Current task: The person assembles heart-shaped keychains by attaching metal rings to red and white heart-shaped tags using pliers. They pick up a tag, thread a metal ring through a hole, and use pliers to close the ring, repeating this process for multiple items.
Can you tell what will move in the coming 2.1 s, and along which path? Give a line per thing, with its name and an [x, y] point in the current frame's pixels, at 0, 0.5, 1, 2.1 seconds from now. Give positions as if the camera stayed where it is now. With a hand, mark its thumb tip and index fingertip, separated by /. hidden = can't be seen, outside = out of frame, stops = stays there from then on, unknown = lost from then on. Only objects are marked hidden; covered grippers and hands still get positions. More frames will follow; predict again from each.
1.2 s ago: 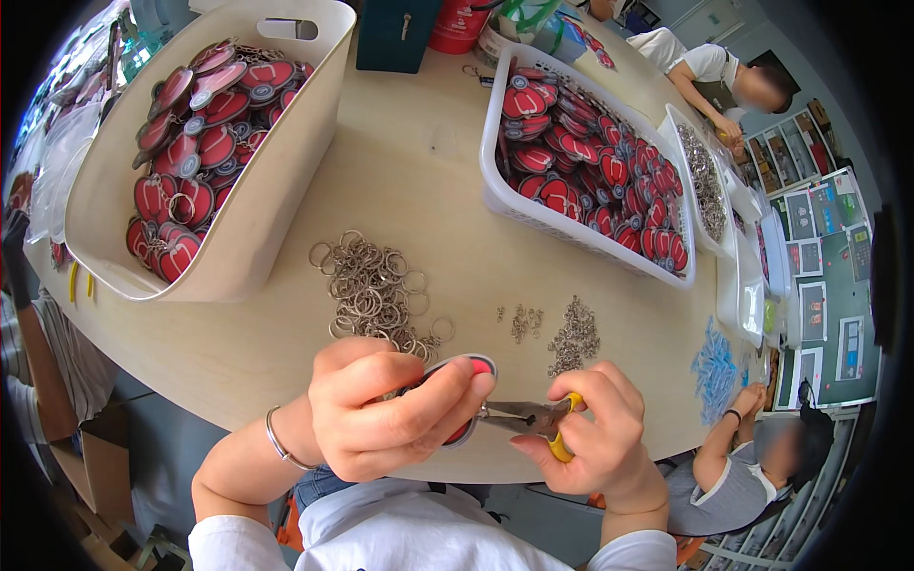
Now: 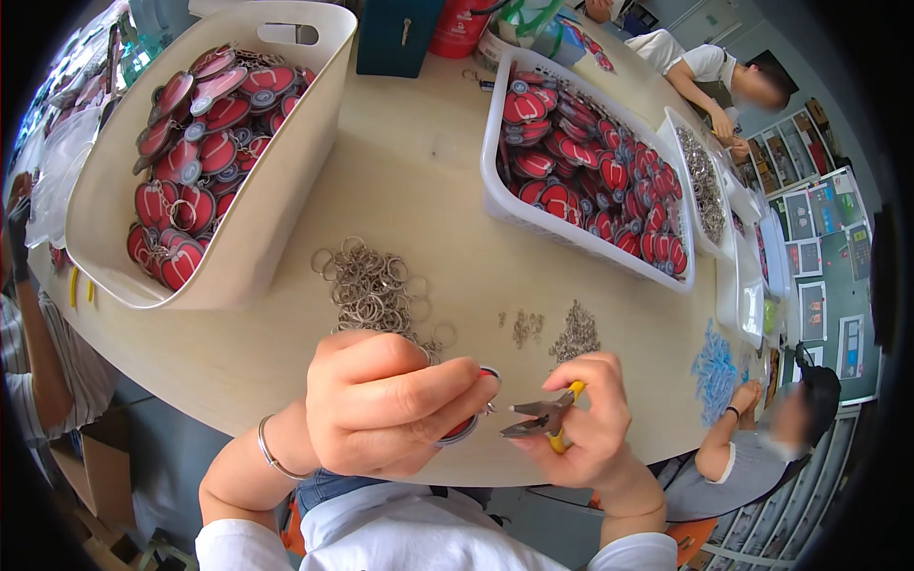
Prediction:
yellow-handled pliers: [551, 415] [536, 415] [541, 396] [574, 294]
red keychain tag with metal ring: [463, 405] [463, 427] [454, 408] [503, 327]
left hand: [437, 410]/[480, 382] [451, 429]/[492, 403] [442, 406]/[476, 387] [536, 339]/[524, 275]
right hand: [507, 435]/[547, 426] [540, 425]/[571, 410] [530, 414]/[567, 398] [533, 336]/[543, 321]

